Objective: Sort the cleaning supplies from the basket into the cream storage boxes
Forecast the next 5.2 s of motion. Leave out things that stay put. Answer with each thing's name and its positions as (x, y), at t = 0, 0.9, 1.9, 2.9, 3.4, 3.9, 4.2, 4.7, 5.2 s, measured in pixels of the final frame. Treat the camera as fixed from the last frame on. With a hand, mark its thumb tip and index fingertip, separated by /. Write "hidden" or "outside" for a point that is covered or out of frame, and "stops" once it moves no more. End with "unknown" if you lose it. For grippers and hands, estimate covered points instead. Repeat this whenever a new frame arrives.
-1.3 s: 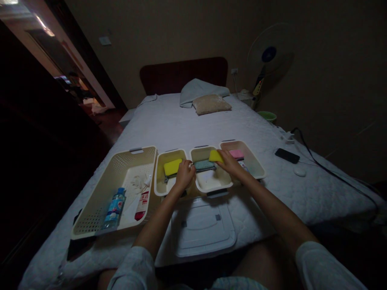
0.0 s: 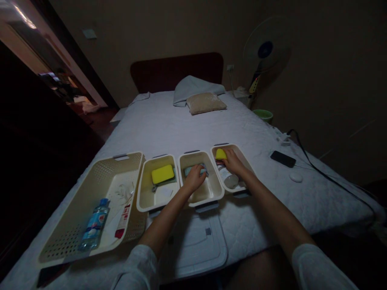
red pouch: (123, 221) (123, 221) (123, 221) (117, 234) (89, 222) (82, 210) (81, 208) (87, 210) (95, 208)
left hand: (205, 173)/(206, 170) (204, 174)/(204, 171) (125, 188)/(130, 184) (102, 206)/(105, 204) (94, 204)/(100, 204) (83, 212)/(95, 200) (86, 217)/(84, 200) (95, 215)/(92, 200) (91, 216)/(95, 201)
right hand: (225, 159)/(221, 149) (221, 161)/(217, 155) (157, 176)/(153, 167) (117, 246)/(120, 219) (95, 232)/(99, 202) (83, 228)/(98, 192) (92, 204)/(114, 182) (94, 203)/(111, 189) (97, 204)/(120, 185)

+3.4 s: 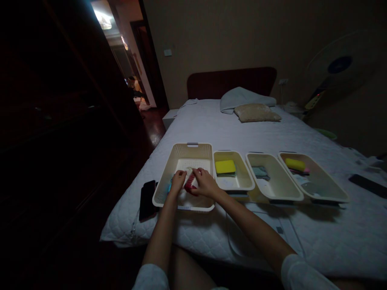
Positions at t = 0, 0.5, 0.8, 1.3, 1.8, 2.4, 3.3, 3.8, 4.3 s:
red pouch: (190, 182) (194, 170) (193, 169) (196, 171) (204, 171) (269, 161) (278, 179) (275, 181) (273, 186)
left hand: (186, 172)/(186, 173) (191, 173)/(191, 168) (194, 176)/(188, 165) (197, 178)/(190, 167) (196, 177)/(194, 168) (205, 170)/(202, 171) (253, 179)/(251, 176) stops
right hand: (192, 191)/(193, 170) (193, 184)/(204, 160) (200, 168)/(205, 158) (199, 168)/(204, 163) (203, 169)/(212, 161) (270, 160)/(277, 154) (273, 184)/(283, 167) (270, 188)/(274, 176) (268, 195)/(272, 181)

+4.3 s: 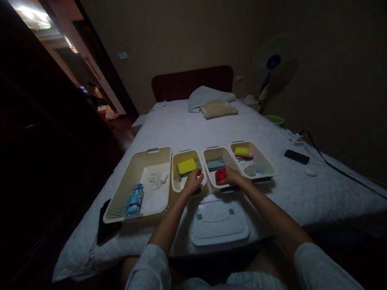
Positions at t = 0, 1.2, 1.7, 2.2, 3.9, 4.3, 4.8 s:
blue-capped bottle: (135, 201) hidden (145, 197) (146, 187) (152, 175) stops
right hand: (219, 184)/(223, 171) (145, 175)/(144, 174) (147, 180)/(146, 182) (148, 172)/(150, 171) (148, 170)/(150, 168) stops

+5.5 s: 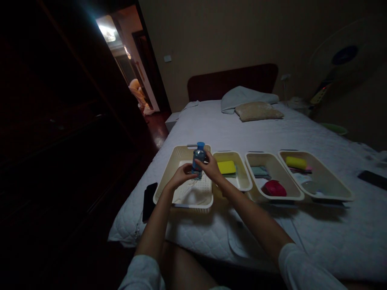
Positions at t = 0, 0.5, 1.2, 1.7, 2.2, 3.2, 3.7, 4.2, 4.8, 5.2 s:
blue-capped bottle: (199, 160) (236, 166) (232, 176) stops
white spray nozzle with tube: hidden hidden hidden (199, 177) (199, 177) hidden hidden (188, 176) (197, 143) (240, 145)
left hand: (198, 176)/(197, 167) (234, 175)/(229, 173) (207, 169)/(206, 171) (189, 179)/(187, 182) (183, 183)/(182, 185) (181, 187)/(182, 186) (185, 187)/(185, 182) (181, 180)/(183, 182) (197, 158)/(198, 158) (239, 163)/(239, 165)
right hand: (196, 160)/(201, 149) (234, 159)/(238, 151) (229, 176)/(234, 169) (228, 172)/(234, 168) (196, 167)/(195, 163) unknown

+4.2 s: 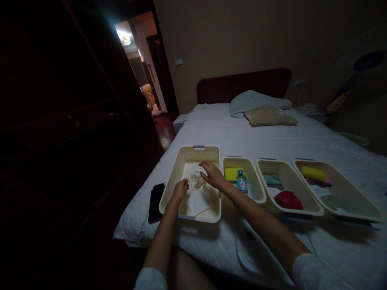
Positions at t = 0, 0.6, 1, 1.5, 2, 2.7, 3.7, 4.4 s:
white spray nozzle with tube: (197, 179) (209, 146) (256, 151) (298, 168) (343, 179) outside (339, 176) (338, 177)
left hand: (188, 183)/(190, 185) (208, 162)/(209, 162) (253, 170)/(253, 172) (306, 189)/(304, 193) (348, 209)/(344, 210) (342, 212)/(342, 210) (345, 201)/(338, 200) (349, 205)/(341, 205)
right hand: (203, 172)/(199, 167) (239, 159)/(238, 157) (278, 160)/(276, 155) (314, 171)/(310, 165) (349, 183)/(343, 177) outside (339, 182)/(337, 178) (347, 183)/(336, 180)

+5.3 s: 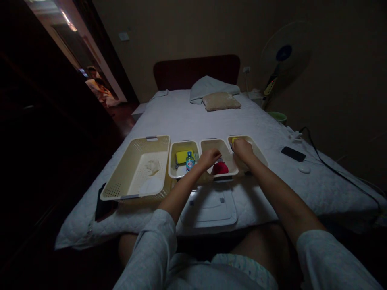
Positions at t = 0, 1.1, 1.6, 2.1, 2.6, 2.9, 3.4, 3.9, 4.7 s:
white cloth: (151, 186) (151, 186) (149, 182) (147, 178) (137, 163) (134, 165) (142, 164) (144, 163) (143, 166)
left hand: (221, 155)/(220, 157) (139, 171)/(138, 168) (137, 175)/(138, 172) (136, 171)/(138, 171) (130, 163)/(134, 161) (128, 163)/(130, 162) (134, 166)/(135, 162) (135, 164)/(136, 161) (133, 165)/(138, 164)
right hand: (232, 143)/(233, 145) (149, 165)/(149, 162) unknown

